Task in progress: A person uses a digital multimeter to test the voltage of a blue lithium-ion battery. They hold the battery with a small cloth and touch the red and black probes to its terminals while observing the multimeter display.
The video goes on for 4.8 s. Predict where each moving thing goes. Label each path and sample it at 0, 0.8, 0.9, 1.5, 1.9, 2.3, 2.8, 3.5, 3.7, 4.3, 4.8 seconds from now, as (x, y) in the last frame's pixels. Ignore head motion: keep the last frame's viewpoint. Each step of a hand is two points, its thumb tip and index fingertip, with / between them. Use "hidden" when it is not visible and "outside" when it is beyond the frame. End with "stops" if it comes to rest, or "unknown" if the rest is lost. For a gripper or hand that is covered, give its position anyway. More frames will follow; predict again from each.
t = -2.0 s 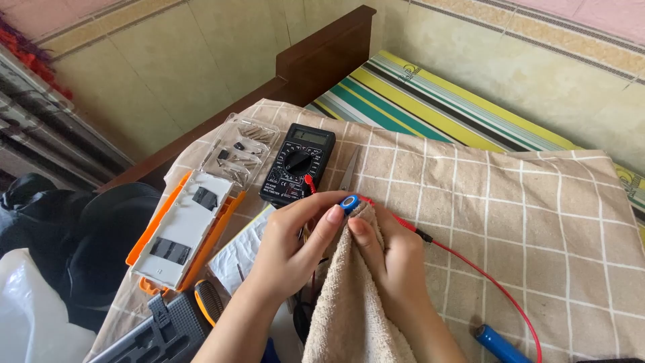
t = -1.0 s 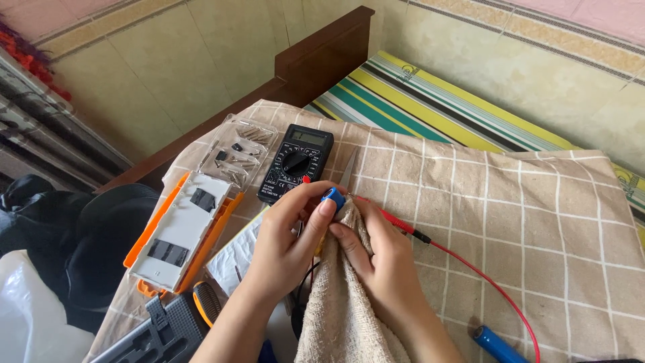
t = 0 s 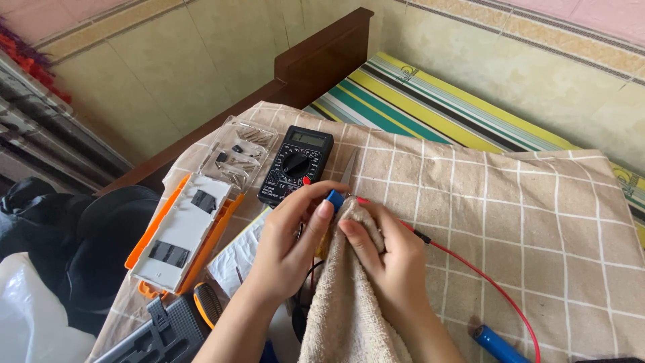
left hand: (329, 207)/(345, 188) (322, 202)/(340, 196) (323, 202)/(342, 198) (321, 202)/(343, 192) (317, 198)/(341, 192) (319, 197)/(339, 189) (326, 207)/(348, 191) (313, 199)/(339, 188) (314, 198)/(340, 189) (323, 203)/(338, 194) (326, 205)/(341, 194)
right hand: (346, 225)/(350, 212) (332, 232)/(341, 209) (333, 234)/(340, 218) (338, 230)/(342, 216) (337, 229)/(337, 201) (336, 230)/(335, 204) (339, 227)/(351, 196) (341, 227)/(347, 228) (343, 226)/(340, 201) (335, 227)/(339, 194) (337, 230)/(349, 209)

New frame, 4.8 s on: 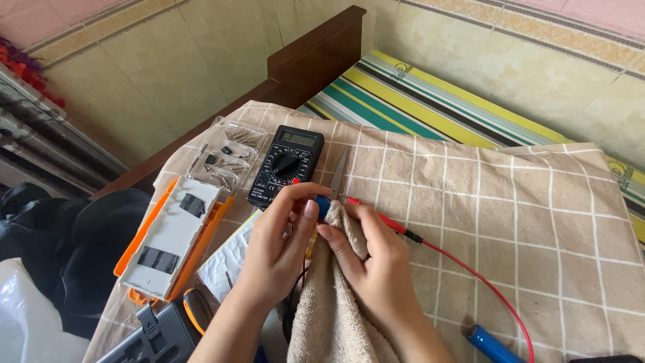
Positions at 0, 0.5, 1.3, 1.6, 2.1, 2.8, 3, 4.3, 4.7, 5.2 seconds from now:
blue cylindrical battery: (322, 208) (325, 212) (327, 219) (330, 219) (322, 208) (322, 208) (322, 209) (332, 217) (342, 221) (344, 217)
beige terry cloth: (331, 300) (331, 302) (337, 303) (344, 300) (339, 297) (337, 299) (333, 298) (335, 303) (342, 309) (352, 300)
left hand: (313, 206)/(329, 195) (314, 208)/(330, 200) (314, 210)/(315, 232) (316, 213)/(329, 218) (307, 205)/(329, 200) (321, 217)/(323, 197) (321, 216)/(323, 199) (308, 210)/(331, 200) (324, 221)/(334, 204) (342, 229)/(339, 201)
right hand: (326, 231)/(338, 210) (321, 235)/(336, 231) (342, 227)/(343, 241) (357, 217)/(352, 238) (337, 225)/(346, 208) (338, 221)/(343, 213) (358, 214)/(340, 210) (324, 234)/(336, 230) (356, 227)/(369, 268) (365, 218)/(362, 249)

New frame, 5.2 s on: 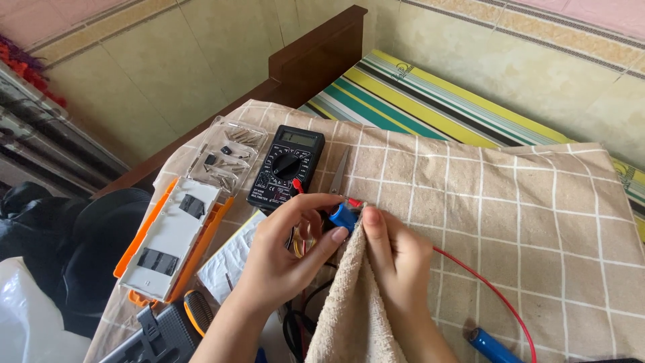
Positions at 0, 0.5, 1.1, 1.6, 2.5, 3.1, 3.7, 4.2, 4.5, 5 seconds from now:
blue cylindrical battery: (345, 219) (342, 216) (341, 200) (345, 201) (332, 217) (324, 226) (305, 217) (341, 227) (341, 223) (337, 238)
beige terry cloth: (353, 302) (352, 301) (340, 300) (341, 300) (347, 313) (349, 312) (338, 313) (355, 311) (355, 313) (349, 312)
left hand: (343, 231)/(339, 202) (336, 226)/(341, 194) (328, 213)/(344, 188) (337, 224)/(349, 180) (326, 224)/(337, 211) (335, 231)/(347, 220) (320, 217)/(326, 203) (334, 227)/(348, 221) (340, 227)/(344, 216) (334, 221)/(314, 249)
right hand: (365, 219)/(363, 250) (358, 218)/(356, 228) (346, 221)/(346, 176) (346, 222)/(354, 179) (358, 220)/(362, 240) (380, 214)/(391, 263) (350, 224)/(341, 210) (386, 215)/(382, 259) (391, 215)/(390, 263) (381, 224)/(376, 251)

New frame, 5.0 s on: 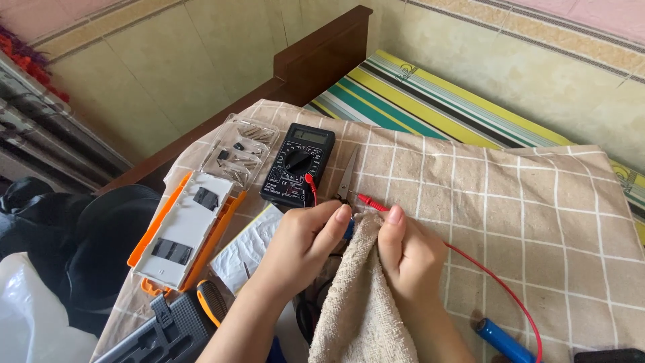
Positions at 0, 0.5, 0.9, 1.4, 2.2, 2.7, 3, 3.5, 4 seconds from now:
blue cylindrical battery: (350, 229) (353, 225) (356, 221) (359, 216) (359, 214) (360, 218) (358, 220) (355, 217) (351, 212)
beige terry cloth: (361, 300) (358, 301) (360, 303) (372, 298) (391, 286) (389, 282) stops
left hand: (348, 212)/(326, 239) (352, 213)/(328, 245) (353, 220)/(331, 244) (356, 220)/(366, 208) (362, 228)/(368, 200) (364, 236)/(366, 203) (360, 235)/(364, 201) (356, 230)/(361, 202) (352, 224)/(357, 199)
right hand: (393, 216)/(386, 243) (375, 218)/(376, 242) (392, 213)/(378, 237) (414, 206)/(413, 258) (431, 192)/(424, 242) (403, 195)/(396, 224) (393, 198)/(379, 208) (389, 201)/(377, 210) (377, 205)/(384, 227)

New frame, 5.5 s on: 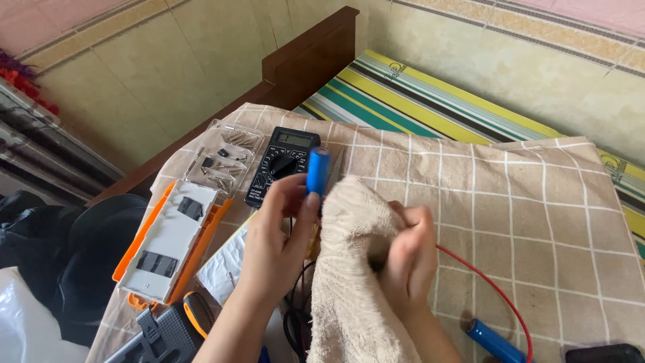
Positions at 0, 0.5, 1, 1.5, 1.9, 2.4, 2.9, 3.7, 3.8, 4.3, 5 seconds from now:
blue cylindrical battery: (317, 175) (338, 191) (311, 175) (330, 178) (336, 186) (329, 187) (325, 188) (308, 206) (300, 203) stops
beige terry cloth: (355, 274) (356, 284) (340, 293) (340, 289) (338, 296) (332, 302) (333, 293) (330, 292) stops
left hand: (314, 202)/(312, 181) (334, 219)/(332, 194) (317, 208)/(312, 173) (323, 209)/(326, 164) (322, 220)/(314, 168) (316, 208)/(309, 169) (317, 205)/(311, 172) (297, 189)/(314, 168) (288, 184)/(309, 167) (275, 179)/(310, 179) (283, 180)/(309, 174)
right hand: (411, 237)/(385, 235) (367, 212)/(390, 203) (332, 237)/(319, 200) (342, 225)/(341, 182) (351, 224)/(340, 185) (343, 232)/(326, 205) (349, 232)/(343, 226) (335, 236)/(327, 219) (332, 241)/(319, 231) (329, 247)/(311, 241) (334, 247)/(317, 236)

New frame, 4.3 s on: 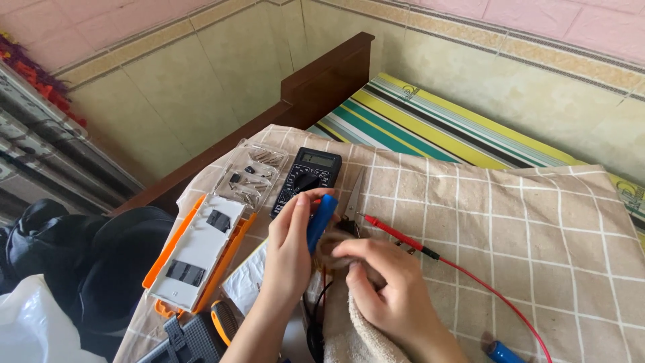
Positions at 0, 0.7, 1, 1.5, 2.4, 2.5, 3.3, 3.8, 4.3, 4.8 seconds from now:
blue cylindrical battery: (321, 222) (321, 222) (326, 223) (327, 221) (331, 216) (330, 219) (338, 222) (339, 227) (330, 213) (357, 241)
beige terry cloth: (350, 313) (349, 308) (352, 303) (350, 307) (349, 305) (349, 302) (356, 299) (356, 302) (358, 307) (374, 300)
left hand: (301, 196)/(333, 197) (310, 197)/(333, 192) (312, 199)/(336, 195) (314, 199)/(336, 196) (320, 204)/(339, 203) (320, 204)/(340, 200) (343, 219)/(351, 194) (340, 213)/(347, 189) (323, 206)/(320, 183) (359, 228)/(366, 204)
right hand: (353, 262)/(335, 255) (357, 262)/(341, 251) (359, 257)/(344, 247) (361, 260)/(343, 253) (363, 256)/(337, 255) (365, 253)/(341, 247) (376, 249)/(351, 244) (365, 245)/(348, 227) (360, 243)/(358, 219) (380, 229)/(379, 207)

